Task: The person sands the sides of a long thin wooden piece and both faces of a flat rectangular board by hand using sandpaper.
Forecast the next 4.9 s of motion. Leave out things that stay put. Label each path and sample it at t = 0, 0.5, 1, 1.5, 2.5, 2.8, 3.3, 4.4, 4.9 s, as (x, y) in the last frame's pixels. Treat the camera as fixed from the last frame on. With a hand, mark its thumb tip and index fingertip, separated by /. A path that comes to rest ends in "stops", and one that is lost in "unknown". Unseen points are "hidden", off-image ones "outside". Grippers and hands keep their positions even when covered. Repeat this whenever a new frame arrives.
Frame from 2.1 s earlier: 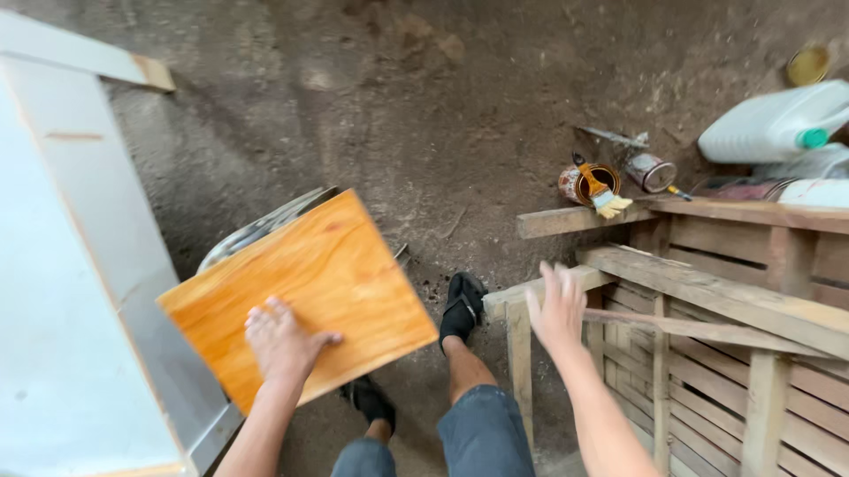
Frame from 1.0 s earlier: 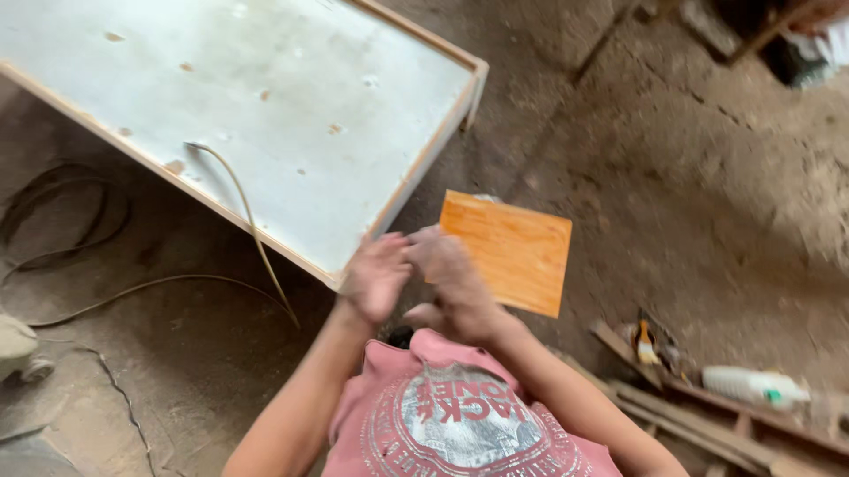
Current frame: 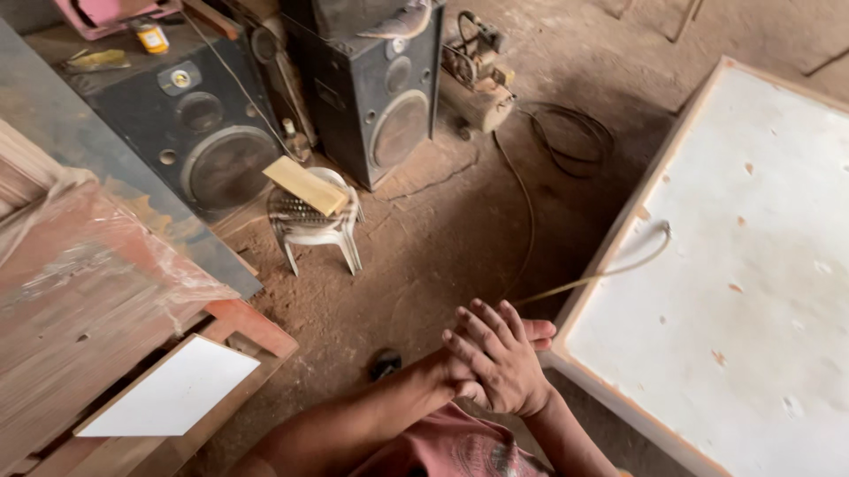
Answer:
folded yellow and grey sandpaper: (97, 61) (97, 61) (97, 61) (97, 61) (195, 46) (222, 42) (368, 228) outside outside
left hand: (490, 321)/(537, 326) (318, 288)/(321, 306) (269, 297)/(259, 291) (217, 225)/(206, 225) (194, 185)/(191, 180) (297, 197)/(298, 191) (371, 310)/(382, 306) outside (606, 475)/(601, 462)
right hand: (462, 387)/(448, 326) (529, 342)/(533, 319) (467, 287)/(467, 268) (421, 248)/(417, 231) (347, 254)/(363, 245) (303, 228)/(336, 213) (354, 316)/(396, 298) outside outside

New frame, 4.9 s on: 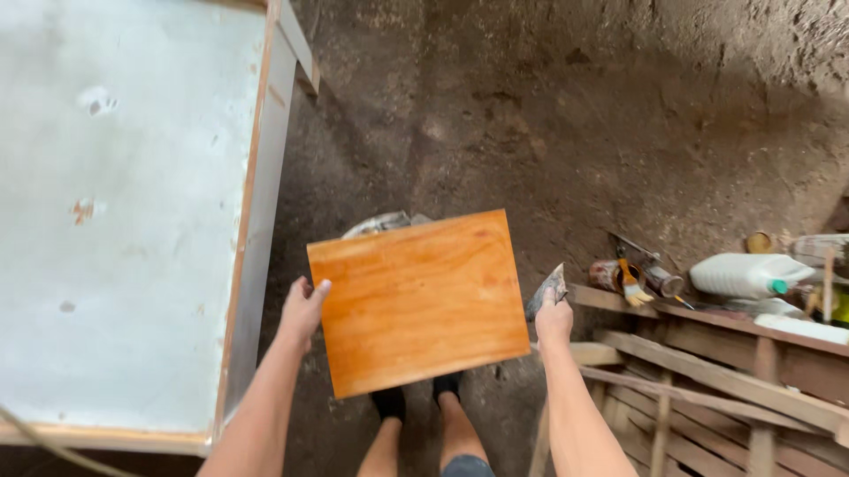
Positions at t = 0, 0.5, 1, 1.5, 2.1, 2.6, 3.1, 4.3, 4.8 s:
orange rectangular wooden board: (418, 302) (406, 269) (390, 292) (393, 310) (421, 308) (431, 300) (428, 296) (437, 296) (390, 324)
folded yellow and grey sandpaper: (547, 291) (550, 220) (573, 204) (313, 392) (419, 354) (351, 430) (491, 323) (408, 421) (448, 351)
left hand: (328, 279)/(316, 272) (291, 322)/(274, 306) (305, 373)/(293, 346) (303, 389)/(303, 360) (344, 359)/(332, 330) (346, 363)/(338, 359) (342, 358)/(334, 357) (343, 364)/(340, 361) (302, 395)/(279, 377)
right hand: (546, 284)/(542, 292) (541, 233)/(525, 229) (575, 212)/(574, 195) (391, 354)/(363, 329) (436, 325)/(431, 290) (404, 354)/(393, 326) (469, 287)/(469, 259) (421, 348)/(411, 328) (486, 319)/(472, 284)

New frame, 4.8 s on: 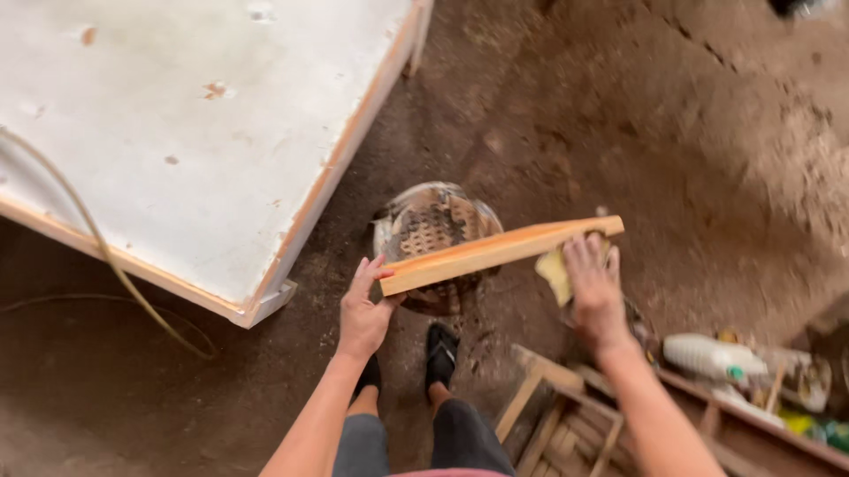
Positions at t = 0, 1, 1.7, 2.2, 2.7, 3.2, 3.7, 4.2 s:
orange rectangular wooden board: (501, 252) (484, 272) (476, 261) (498, 267) (490, 242) (538, 275) (534, 290) (548, 283)
folded yellow and grey sandpaper: (568, 265) (390, 303) (529, 242) (711, 279) (678, 438) (713, 328) (560, 286) (643, 270)
left hand: (401, 293)/(392, 271) (394, 302)/(390, 282) (390, 307)/(389, 283) (417, 307)/(402, 259) (563, 227)/(561, 219) (479, 297)/(478, 269) (469, 315)/(477, 285) (470, 305)/(484, 280)
right hand: (567, 276)/(570, 243) (429, 312)/(388, 284) (492, 278)/(481, 268) (683, 294)/(686, 268) (674, 443)/(668, 456) (694, 344)/(698, 314) (560, 304)/(564, 273) (603, 287)/(614, 260)

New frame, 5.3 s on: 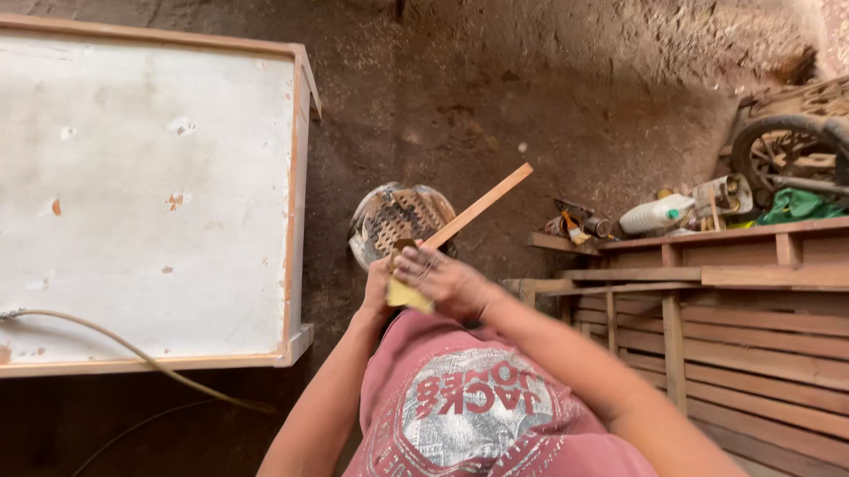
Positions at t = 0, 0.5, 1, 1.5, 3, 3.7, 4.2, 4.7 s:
orange rectangular wooden board: (464, 217) (462, 216) (474, 215) (463, 221) (499, 208) (458, 208) (439, 215) (427, 217)
folded yellow and grey sandpaper: (409, 277) (400, 279) (439, 246) (487, 200) (547, 179) (550, 162) (396, 277) (380, 277)
left hand: (418, 264)/(422, 249) (398, 254)/(414, 242) (433, 264)/(422, 239) (423, 263)/(426, 243) (495, 213)/(487, 200) (413, 265)/(404, 249) (379, 280)/(375, 262) (367, 278)/(369, 265)
right hand: (434, 280)/(409, 258) (417, 290)/(384, 272) (460, 255)/(442, 229) (486, 215)/(488, 187) (539, 214)/(543, 184) (543, 183)/(535, 158) (426, 267)/(393, 254) (412, 267)/(376, 256)

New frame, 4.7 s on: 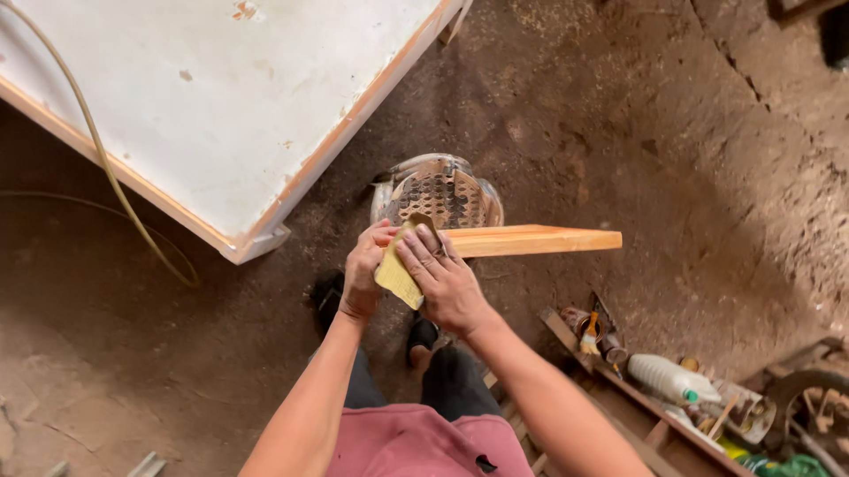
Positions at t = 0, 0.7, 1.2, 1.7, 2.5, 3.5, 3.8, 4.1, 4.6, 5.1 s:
orange rectangular wooden board: (501, 241) (505, 247) (508, 244) (511, 246) (532, 227) (520, 224) (523, 222) (520, 220) (471, 215) (337, 37)
folded yellow and grey sandpaper: (407, 261) (508, 259) (469, 262) (434, 266) (521, 239) (563, 227) (480, 253) (534, 225) (555, 369) (519, 257)
left hand: (393, 253)/(406, 242) (390, 248)/(407, 251) (393, 251)/(408, 255) (389, 248)/(404, 249) (422, 250)/(425, 244) (416, 244)/(418, 240) (418, 242)/(419, 237) (418, 240)/(418, 234) (457, 247)/(452, 210) (246, 163)/(244, 107)
right hand: (445, 274)/(420, 239) (511, 279)/(473, 252) (483, 288)/(444, 253) (460, 295)/(422, 262) (499, 246)/(509, 215) (501, 255)/(502, 227) (502, 255)/(497, 220) (523, 236)/(528, 210) (543, 373)/(545, 361) (519, 283)/(492, 280)

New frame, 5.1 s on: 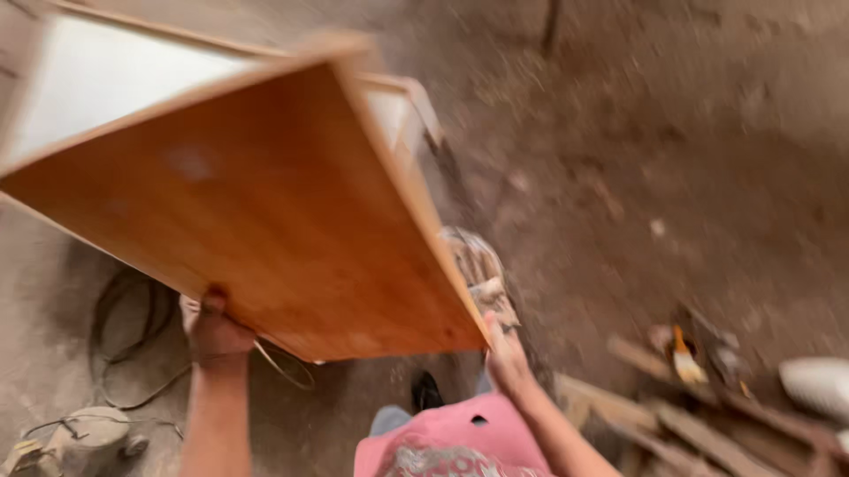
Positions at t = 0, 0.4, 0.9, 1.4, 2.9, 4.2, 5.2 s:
orange rectangular wooden board: (272, 212) (113, 321) (338, 316) (395, 300) (390, 318) (406, 312) (424, 322)
folded yellow and grey sandpaper: (491, 298) (436, 277) (461, 209) (460, 219) (430, 292) (493, 253) (472, 316)
left hand: (231, 293)/(233, 266) (109, 408)/(116, 332) (274, 405)/(235, 376) (353, 350)/(343, 330) (367, 360)/(363, 340) (372, 357)/(365, 336) (376, 376)/(372, 355)
right hand: (495, 320)/(478, 324) (430, 288)/(409, 270) (473, 219)/(445, 203) (468, 224)/(452, 222) (430, 319)/(398, 302) (486, 270)/(482, 260) (478, 309)/(472, 293)

